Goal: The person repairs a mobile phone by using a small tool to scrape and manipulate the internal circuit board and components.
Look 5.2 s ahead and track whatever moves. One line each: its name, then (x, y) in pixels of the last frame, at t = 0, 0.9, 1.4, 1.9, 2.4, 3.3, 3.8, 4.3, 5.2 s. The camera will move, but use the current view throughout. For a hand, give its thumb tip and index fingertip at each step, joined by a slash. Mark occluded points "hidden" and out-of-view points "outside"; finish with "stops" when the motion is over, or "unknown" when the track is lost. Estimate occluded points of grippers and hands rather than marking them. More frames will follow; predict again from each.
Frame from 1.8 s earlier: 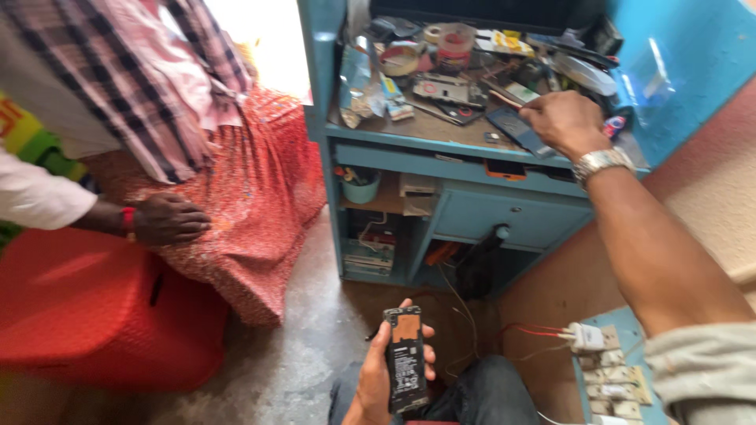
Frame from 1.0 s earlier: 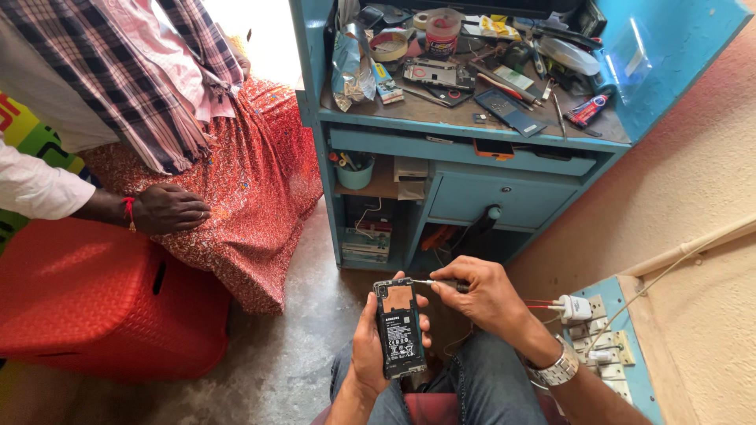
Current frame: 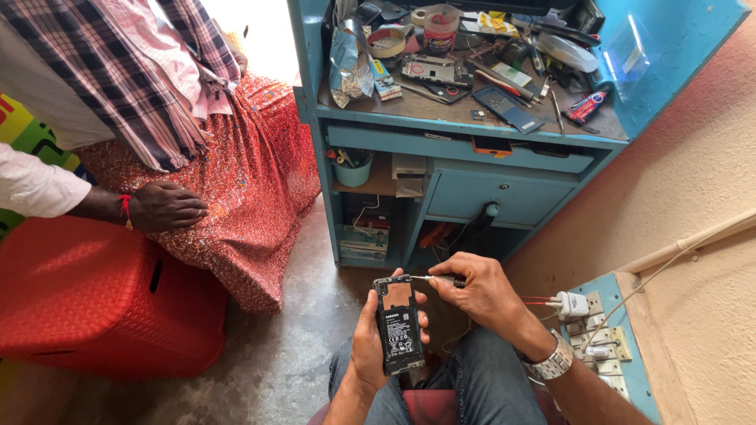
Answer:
small silver screwdriver: (441, 279) (432, 281) (436, 284) (428, 282) (440, 282) (434, 268) (422, 280) (453, 243) (557, 96)
left hand: (368, 290)/(400, 269) (383, 297)/(402, 273) (379, 294)/(401, 271) (380, 293)/(402, 272) (374, 292)/(401, 271) (367, 291)/(400, 270) (378, 293)/(406, 273) (377, 293)/(402, 272) (374, 299)/(402, 280)
right hand: (433, 282)/(433, 272) (442, 291)/(432, 280) (436, 293)/(426, 277) (426, 285)/(428, 266) (438, 288)/(433, 275) (427, 274)/(422, 260) (415, 283)/(421, 283) (441, 246)/(448, 244) (558, 114)/(563, 95)

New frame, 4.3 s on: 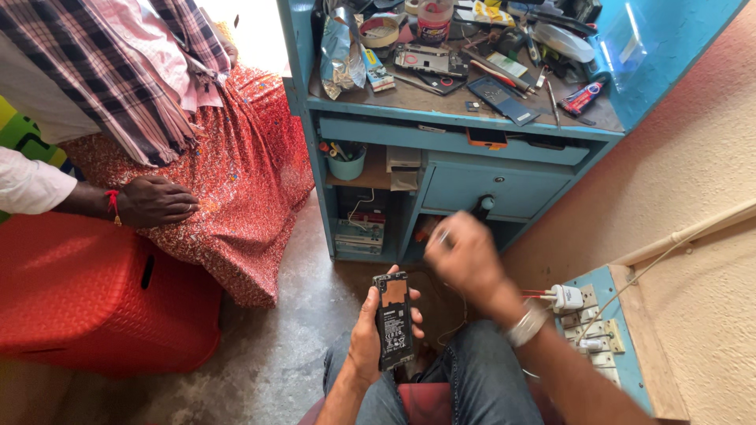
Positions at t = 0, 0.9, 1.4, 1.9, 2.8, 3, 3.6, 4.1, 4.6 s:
opened smartphone: (395, 320) (394, 330) (392, 330) (389, 321) (406, 327) (407, 328) (409, 331) stops
small silver screwdriver: (445, 238) (551, 89) (544, 103) stops
flat metal pry tool: (553, 102) (553, 102) (553, 100) (572, 101) (493, 325) (491, 327) (492, 327) (480, 320) (480, 318)
black board cover with copper patch: (392, 289) (392, 298) (388, 298) (385, 290) (402, 295) (403, 296) (407, 299) (409, 301) (413, 298)
black bottom speaker cover: (398, 361) (399, 372) (397, 373) (395, 363) (411, 370) (413, 371) (413, 376) stops
left hand: (370, 289)/(394, 268) (366, 295)/(395, 276) (361, 297)/(392, 277) (354, 288)/(391, 267) (413, 312)/(384, 272) (416, 317)/(383, 272) (423, 321)/(391, 272) (424, 325)/(398, 275) (420, 316)/(398, 275)
right hand: (434, 241)/(441, 239) (551, 107)/(557, 87) (549, 127)/(567, 117) (583, 112)/(591, 115) (446, 314)/(441, 307) (445, 314)/(440, 307) (448, 315)/(442, 306) (451, 312)/(445, 307) (454, 306)/(446, 303)

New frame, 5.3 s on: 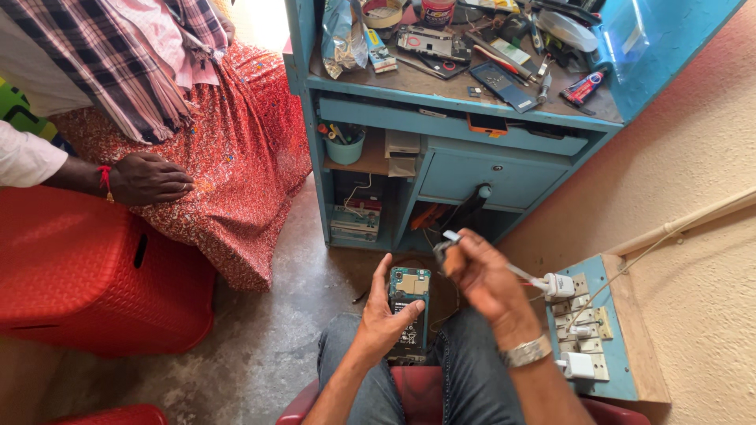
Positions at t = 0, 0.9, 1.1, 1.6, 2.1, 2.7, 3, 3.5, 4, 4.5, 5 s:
opened smartphone: (409, 315) (388, 301) (385, 299) (381, 296) (381, 297) (382, 299) (377, 296) (372, 294) (376, 295) (385, 301) (385, 299)
flat metal pry tool: (496, 261) (557, 88) (578, 101) (472, 303) (463, 296) (446, 305) (449, 306) (424, 333) (413, 329) (598, 89) (574, 74)
black board cover with copper patch: (450, 259) (520, 95) stops
black bottom speaker cover: (406, 358) (396, 340) (396, 338) (391, 336) (390, 338) (390, 341) (389, 334) (387, 330) (389, 331) (560, 98) (513, 100)
left hand: (422, 304)/(391, 255) (391, 283)/(385, 251) (373, 282)/(384, 259) (361, 270)/(393, 262) (384, 282)/(388, 266) (386, 283)/(388, 268) (377, 279)/(378, 264) (371, 276)/(370, 263) (379, 278)/(378, 265) (365, 270)/(391, 265) (352, 269)/(392, 260)
right hand: (468, 239)/(462, 234) (551, 72)/(558, 65) (569, 74)/(563, 58) (440, 309)/(429, 310) (436, 310)/(429, 308) (432, 309)/(423, 313) (438, 306)/(426, 309) (404, 339)/(407, 310) (408, 329)/(402, 314) (558, 107)/(557, 124) (558, 77)/(541, 90)

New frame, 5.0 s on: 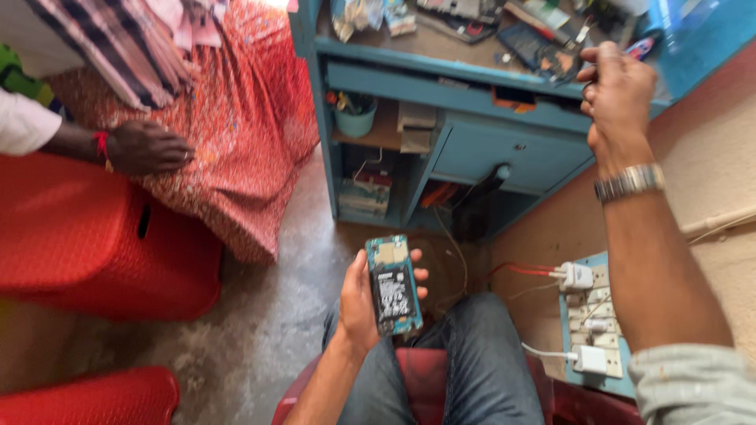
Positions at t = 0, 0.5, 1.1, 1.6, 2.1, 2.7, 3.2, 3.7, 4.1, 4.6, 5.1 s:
opened smartphone: (393, 284) (396, 293) (389, 285) (389, 284) (389, 286) (389, 286) (384, 286) (389, 287) (391, 289) (398, 292) (404, 299)
flat metal pry tool: (624, 41) (475, 302) (473, 345) (466, 348) (460, 365) (467, 357) (486, 338) (468, 350) (438, 331) (491, 280) (488, 266)
left hand: (360, 252)/(402, 243) (366, 258)/(400, 241) (357, 255)/(392, 241) (357, 257)/(395, 246) (357, 258)/(396, 248) (357, 258)/(397, 249) (353, 260)/(389, 251) (359, 259)/(397, 252) (362, 259)/(403, 255) (367, 258)/(411, 252) (374, 262)/(421, 265)
right hand: (604, 44)/(582, 59) (455, 297)/(447, 288) (436, 336)/(431, 321) (430, 339)/(429, 325) (425, 347)/(423, 336) (433, 343)/(431, 331) (456, 329)/(451, 319) (439, 325)/(442, 303) (406, 321)/(418, 292) (478, 269)/(462, 256) (460, 258)/(455, 255)

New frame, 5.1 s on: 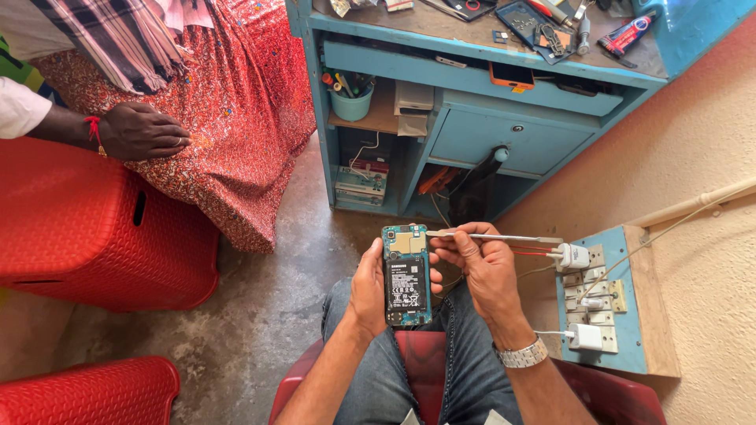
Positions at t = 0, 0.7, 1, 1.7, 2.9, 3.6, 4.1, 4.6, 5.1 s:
small silver screwdriver: (584, 35) (584, 35) (584, 35) (584, 35) (594, 17) (535, 144) (446, 261) stops
flat metal pry tool: (493, 236) (485, 236) (484, 236) (487, 234) hidden (595, 31) stops
left hand: (376, 239)/(423, 241) (378, 237)/(430, 252) (378, 238)/(430, 252) (378, 239)/(425, 249) (387, 243)/(412, 252) (361, 235)/(410, 235) (367, 239)/(404, 226) stops
right hand: (462, 233)/(457, 230) (461, 235)/(450, 238) (460, 235)/(450, 238) (463, 231)/(455, 233) (583, 41)/(597, 36) (531, 177)/(528, 170) (437, 264)/(436, 255) stops

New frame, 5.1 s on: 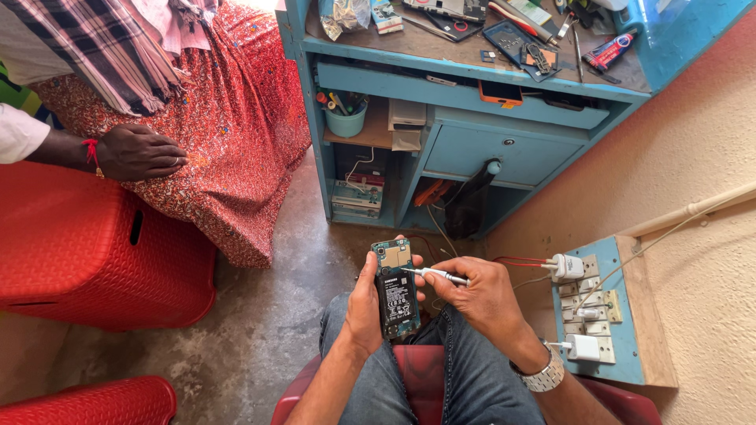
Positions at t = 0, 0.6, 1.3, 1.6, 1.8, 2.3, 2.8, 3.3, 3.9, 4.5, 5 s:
opened smartphone: (396, 289) (391, 286) (393, 283) (392, 284) (392, 286) (391, 288) (393, 289) (391, 289) (395, 292) (385, 282) (380, 280)
small silver screwdriver: (438, 275) (422, 276) (424, 270) (424, 269) (425, 270) (496, 156) (494, 48) hidden hidden (575, 63) (575, 63)
left hand: (368, 253)/(402, 240) (374, 257)/(395, 239) (373, 254)/(395, 240) (374, 253)/(397, 238) (371, 254)/(397, 239) (361, 253)/(396, 242) (365, 255)/(400, 249) (364, 252)/(399, 245) (366, 257)/(402, 248) (349, 252)/(388, 243) (344, 251)/(383, 243)
right hand: (430, 277)/(432, 269) (421, 285)/(420, 272) (417, 278)/(415, 253) (417, 274)/(414, 254) (418, 276)/(411, 259) (491, 167)/(489, 154) (497, 50)/(497, 44) (484, 47)/(484, 40) (580, 47)/(589, 32) (589, 76)/(593, 72) (598, 67)/(587, 58)

